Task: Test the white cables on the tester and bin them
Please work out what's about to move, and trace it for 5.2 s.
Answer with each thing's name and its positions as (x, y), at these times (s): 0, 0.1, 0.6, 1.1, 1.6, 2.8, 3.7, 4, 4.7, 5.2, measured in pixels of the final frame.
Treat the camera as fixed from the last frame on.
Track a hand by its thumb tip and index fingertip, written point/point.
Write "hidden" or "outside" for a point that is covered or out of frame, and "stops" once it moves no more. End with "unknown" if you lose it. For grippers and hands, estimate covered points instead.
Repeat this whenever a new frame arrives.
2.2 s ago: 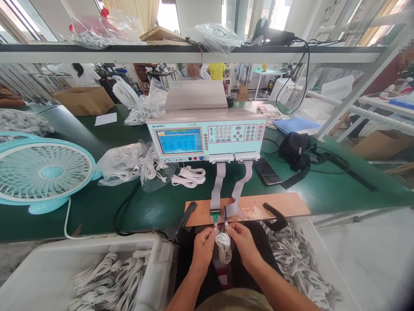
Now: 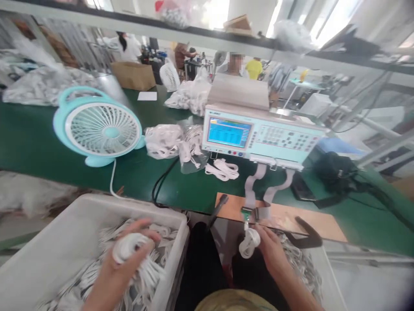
coiled white cable: (249, 243) (251, 244) (260, 245) hidden hidden hidden hidden hidden hidden hidden
coiled white cable: (135, 252) (194, 260) (250, 256) (261, 270) (280, 271) (261, 252) (261, 249) (260, 249) (274, 269) hidden
coiled white cable: hidden hidden hidden (263, 301) hidden (240, 258) (248, 261) (249, 260) (273, 273) (292, 283)
left hand: (152, 239)/(147, 226) (205, 245)/(203, 235) (254, 229)/(250, 232) (261, 238)/(259, 247) (262, 246)/(256, 238) (250, 230)/(246, 240) (253, 228)/(250, 238) (255, 225)/(251, 234) unknown
right hand: (258, 226)/(252, 228) (259, 227)/(254, 230) (265, 232)/(262, 241) (307, 275)/(300, 261) (282, 258)/(271, 253) (264, 230)/(259, 237) (266, 230)/(258, 235) (266, 229)/(256, 234) (271, 242)/(272, 253) (305, 283)/(293, 279)

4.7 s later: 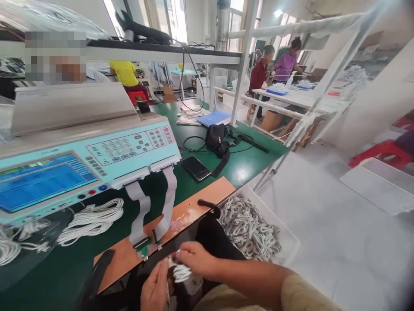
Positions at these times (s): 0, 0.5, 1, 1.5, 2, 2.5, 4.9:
coiled white cable: (170, 296) (185, 288) (171, 278) (172, 302) (159, 287) (159, 280) hidden
right hand: (176, 252)/(181, 261) (199, 270)/(195, 273) (179, 278)/(172, 263) (178, 284)/(177, 287) (161, 260)/(162, 265) (160, 259)/(163, 263) unknown

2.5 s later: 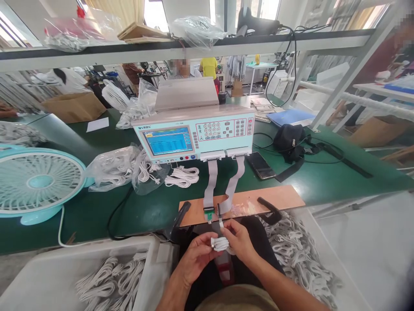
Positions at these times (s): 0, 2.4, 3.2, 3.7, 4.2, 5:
coiled white cable: (221, 244) hidden hidden hidden (238, 267) hidden
coiled white cable: hidden hidden hidden hidden (221, 273) (257, 258)
left hand: (213, 247)/(216, 237) (102, 299)/(102, 295) unknown

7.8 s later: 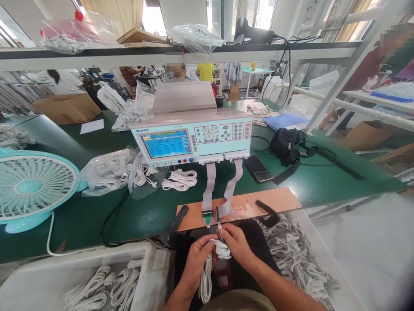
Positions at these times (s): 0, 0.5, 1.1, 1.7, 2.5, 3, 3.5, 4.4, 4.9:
coiled white cable: (223, 250) (220, 249) (217, 249) (214, 246) (219, 247) hidden hidden hidden hidden
coiled white cable: (206, 279) (207, 272) (210, 273) (210, 268) (220, 273) (226, 276) (233, 270) (222, 252) (221, 248)
left hand: (214, 241)/(217, 239) (212, 233)/(215, 240) (210, 232)/(213, 239) (210, 231)/(213, 240) (212, 227)/(213, 235) (225, 237)/(226, 246) (231, 249)/(228, 243) (218, 241)/(219, 243) (214, 236)/(214, 249)
right hand: (219, 231)/(219, 237) (218, 228)/(217, 234) (216, 228)/(215, 234) (217, 227)/(215, 234) (217, 229)/(217, 235) (277, 241)/(281, 248) (236, 261)/(234, 262) (221, 232)/(219, 237) (217, 229)/(218, 235)

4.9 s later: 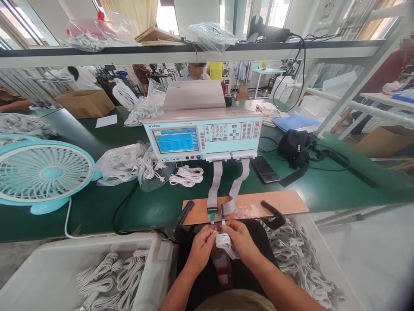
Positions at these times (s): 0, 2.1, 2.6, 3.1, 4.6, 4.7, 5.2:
coiled white cable: hidden hidden outside outside (243, 269) (240, 269) (244, 299)
left hand: (218, 232)/(218, 245) outside outside (118, 293)/(127, 289) (237, 262)/(236, 249) (235, 263)/(235, 260) (235, 279)/(233, 280)

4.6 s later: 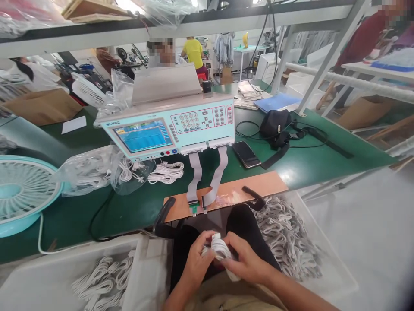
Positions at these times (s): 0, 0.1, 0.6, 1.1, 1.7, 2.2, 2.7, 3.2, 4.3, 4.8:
coiled white cable: (223, 254) (221, 255) (224, 281) (218, 291) (207, 236) (207, 233) (206, 235) (204, 235) (216, 246) (302, 239)
left hand: (216, 249)/(217, 236) (214, 251)/(216, 247) (215, 265)/(214, 266) (217, 288)/(210, 271) (202, 225)/(204, 223) (197, 227)/(200, 223) (194, 220)/(198, 227) (194, 219)/(197, 226) unknown
right hand: (224, 261)/(223, 255) (227, 263)/(224, 258) (214, 262)/(216, 272) (225, 277)/(219, 282) (206, 219)/(208, 224) (202, 216)/(206, 221) (201, 216)/(204, 221) (200, 216)/(203, 221) (208, 222)/(213, 229) (298, 237)/(297, 236)

